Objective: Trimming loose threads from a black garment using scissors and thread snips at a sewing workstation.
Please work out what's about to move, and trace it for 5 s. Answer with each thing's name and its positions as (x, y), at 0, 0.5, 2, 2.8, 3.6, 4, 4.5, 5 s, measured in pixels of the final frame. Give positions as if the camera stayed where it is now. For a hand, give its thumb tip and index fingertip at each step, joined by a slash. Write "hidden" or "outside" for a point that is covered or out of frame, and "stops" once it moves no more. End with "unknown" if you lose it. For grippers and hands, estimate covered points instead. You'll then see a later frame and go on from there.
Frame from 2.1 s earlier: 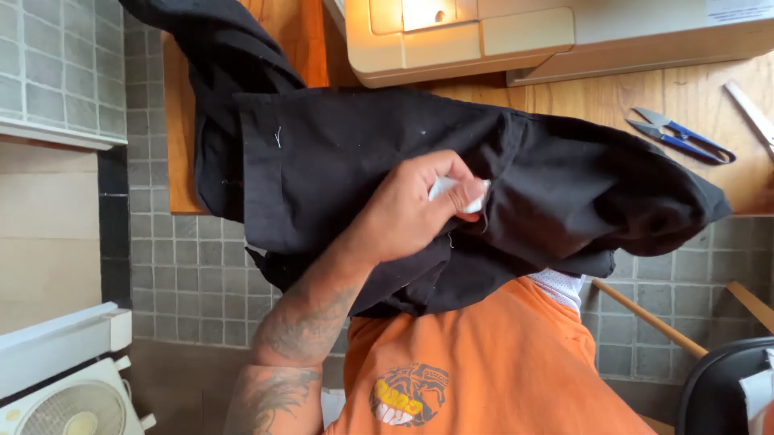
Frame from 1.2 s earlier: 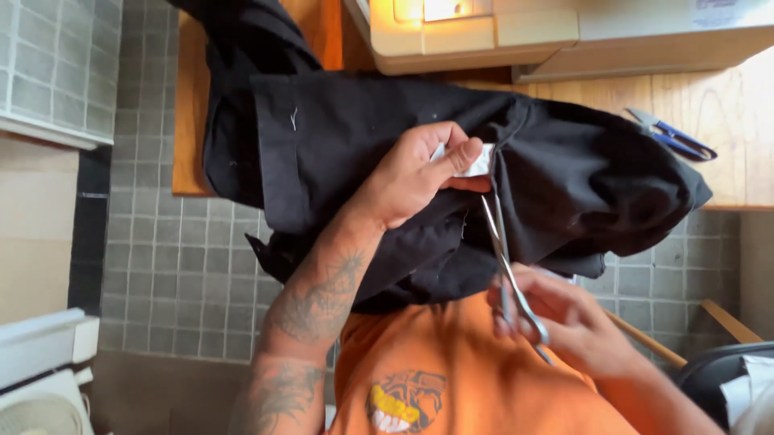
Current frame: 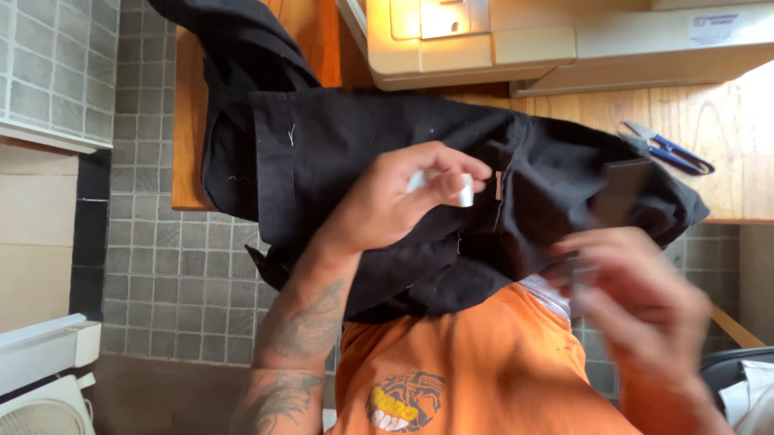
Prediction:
black garment: (369, 151) (369, 151) (365, 195) (370, 202) (374, 197) (378, 206) stops
grey-handled scissors: (599, 242) (760, 161) outside outside hidden hidden hidden hidden
blue thread snips: (668, 149) (668, 149) (668, 149) (668, 149) (583, 253) (571, 256) (571, 258) (565, 260)
left hand: (462, 178)/(471, 180) (364, 39)/(363, 57) (506, 222)/(523, 219) (506, 207)/(511, 212) (500, 203)/(504, 208) (505, 212)/(506, 215) (523, 241)/(514, 209) (525, 236)/(516, 213)
right hand: (585, 283)/(573, 271) (761, 171)/(763, 158) (570, 251)/(562, 242) (645, 144)/(670, 125) (557, 259)/(576, 222) (558, 253)/(576, 228) (557, 254)/(577, 230) (555, 256)/(572, 233)

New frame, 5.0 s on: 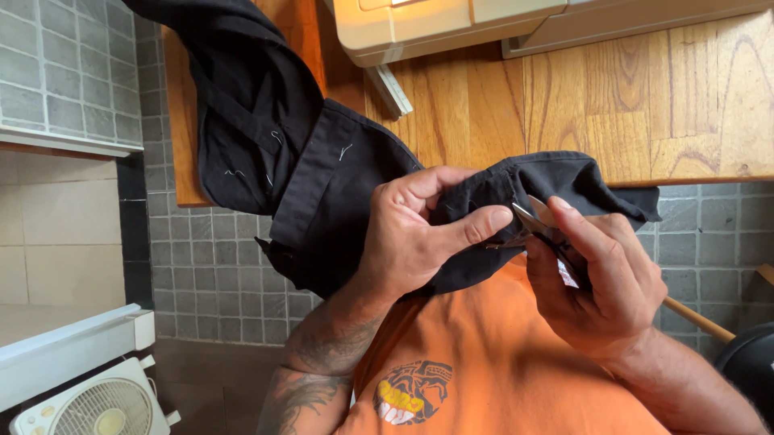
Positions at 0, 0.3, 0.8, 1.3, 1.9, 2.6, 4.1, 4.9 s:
black garment: (348, 193) (347, 193) (350, 192) (354, 191) (355, 192) (357, 191) (365, 198) (364, 214)
blue thread snips: (554, 236) (551, 234) (561, 220) (559, 242) (551, 240) (560, 250) (567, 260) (574, 269)
left hand: (505, 215)/(498, 189) (508, 217)/(500, 193) (512, 222)/(500, 182) (516, 226)/(501, 169) (517, 229)/(496, 155) (517, 229)/(493, 149) (521, 237)/(499, 155) (528, 257)/(502, 170)
right hand: (545, 232)/(559, 207) (541, 228)/(558, 205) (556, 222)/(570, 199) (554, 238)/(570, 215) (547, 236)/(558, 212) (555, 248)/(569, 225) (560, 259)/(576, 233) (563, 267)/(582, 242)

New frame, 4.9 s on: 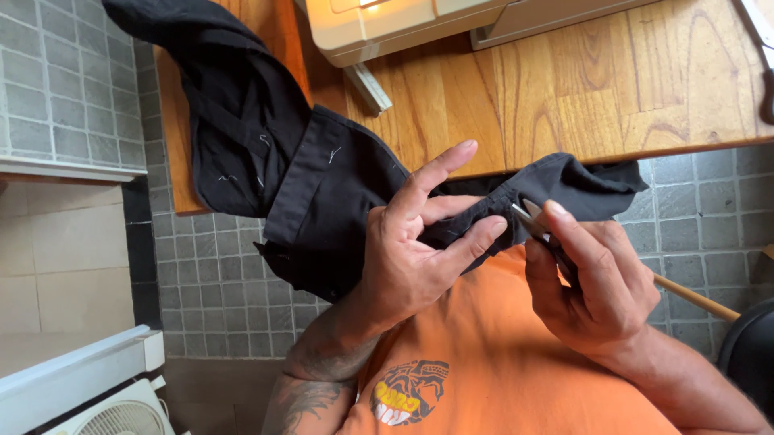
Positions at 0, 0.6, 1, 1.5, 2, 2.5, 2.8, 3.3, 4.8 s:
black garment: (342, 196) (344, 198) (344, 197) (331, 196) (329, 187) (331, 189) (332, 187) (329, 191) (358, 151)
blue thread snips: (547, 237) (540, 236) (544, 227) (527, 177) (509, 137) (507, 136) (506, 132) (513, 130) outside
left hand: (500, 226)/(469, 145) (499, 224)/(470, 142) (503, 226)/(474, 144) (492, 157)/(456, 66) (466, 111)/(435, 40) (470, 113)/(434, 39) (475, 113)/(434, 36) (471, 111)/(430, 35) outside
right hand: (539, 238)/(553, 210) (537, 234)/(549, 209) (546, 228)/(552, 205) (527, 181)/(535, 154) (504, 141)/(518, 113) (500, 136)/(511, 109) (499, 133)/(511, 109) (508, 127)/(517, 104) outside

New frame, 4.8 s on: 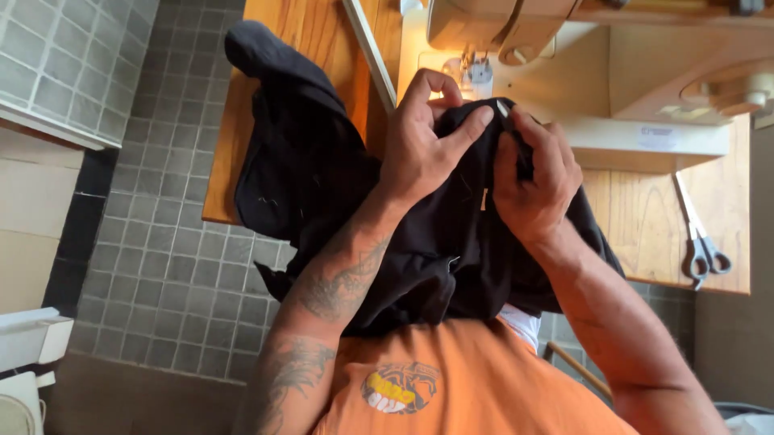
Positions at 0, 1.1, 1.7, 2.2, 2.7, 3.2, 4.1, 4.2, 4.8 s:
black garment: (423, 230) (360, 266) (359, 279) (366, 310) (366, 309) (373, 306) (376, 299) (377, 295) (372, 290)
blue thread snips: (514, 133) (517, 265) (516, 290) (516, 338) (510, 327) (519, 330) (563, 304) (539, 299) (554, 302)
left hand: (487, 117)/(457, 110) (485, 223)/(480, 217) (488, 256)/(480, 252) (486, 302)/(479, 296) (486, 303)/(476, 298) (492, 307)/(486, 300) (493, 318)/(495, 303) (496, 313)/(493, 304) (492, 305)/(487, 293)
right hand: (511, 137)/(517, 119) (503, 262)/(523, 238) (503, 287)/(523, 264) (504, 330)/(525, 313) (503, 324)/(515, 309) (510, 326)/(529, 308) (521, 313)/(555, 263) (515, 314)/(514, 290) (520, 297)/(532, 273)

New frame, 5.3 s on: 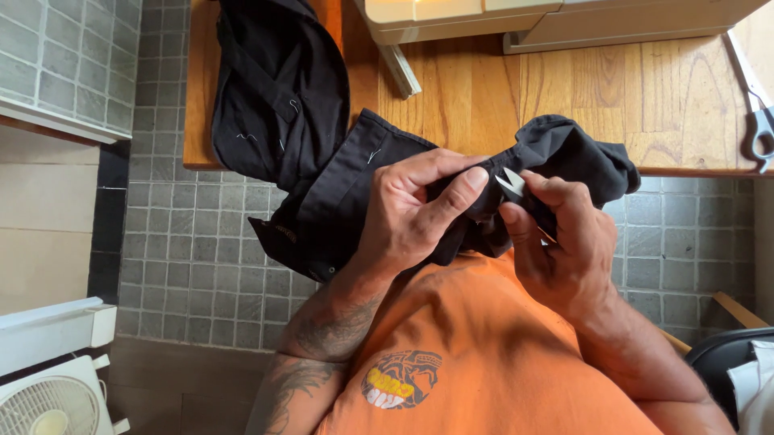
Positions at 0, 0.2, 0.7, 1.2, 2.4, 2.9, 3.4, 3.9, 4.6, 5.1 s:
black garment: (351, 191) (353, 188) (350, 190) (348, 186) (430, 206) stops
blue thread snips: (527, 201) (527, 197) (529, 190) (529, 186) (517, 124) (512, 124) (512, 122) (512, 125) (514, 119) (516, 119)
left hand: (480, 177)/(491, 171) (482, 177)/(492, 171) (488, 175)/(493, 165) (501, 176)/(497, 160) (492, 99)/(489, 90) (488, 95)/(489, 93) (492, 103)/(489, 96) stops
right hand: (516, 211)/(533, 183) (514, 206)/(531, 181) (515, 194)/(531, 179) (520, 189)/(530, 177) (504, 120)/(515, 122) (495, 117)/(511, 118) (496, 118)/(512, 119) (498, 119)/(508, 120) (501, 115)/(514, 116) (504, 117)/(515, 115)

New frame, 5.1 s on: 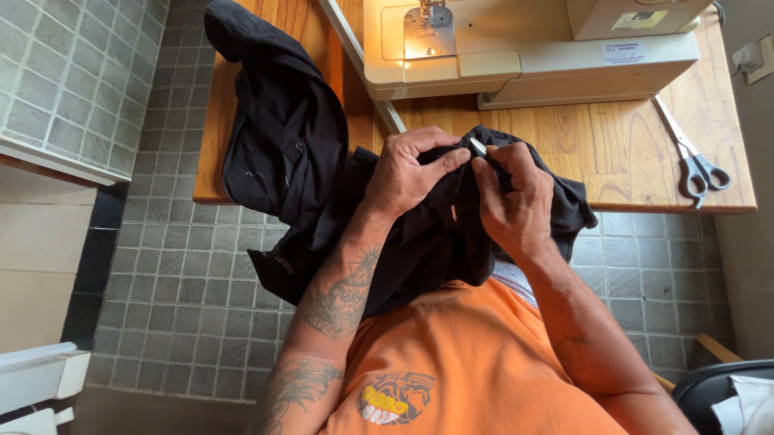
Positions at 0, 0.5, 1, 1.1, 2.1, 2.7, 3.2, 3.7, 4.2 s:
blue thread snips: (490, 162) (487, 166) (500, 144) (497, 143) (502, 148) (494, 154) (513, 129) (483, 167) (487, 165)
left hand: (471, 151)/(469, 142) (465, 143)/(465, 140) (460, 139)/(462, 131) (462, 142)/(462, 133) (470, 151)/(462, 143) stops
right hand: (480, 160)/(489, 159) (477, 166)/(486, 162) (477, 144)/(481, 124) (481, 144)/(481, 134) (476, 150)/(478, 145) (478, 160)/(479, 155) (506, 138)/(492, 131) (480, 169)/(480, 167) (482, 167)/(485, 168)

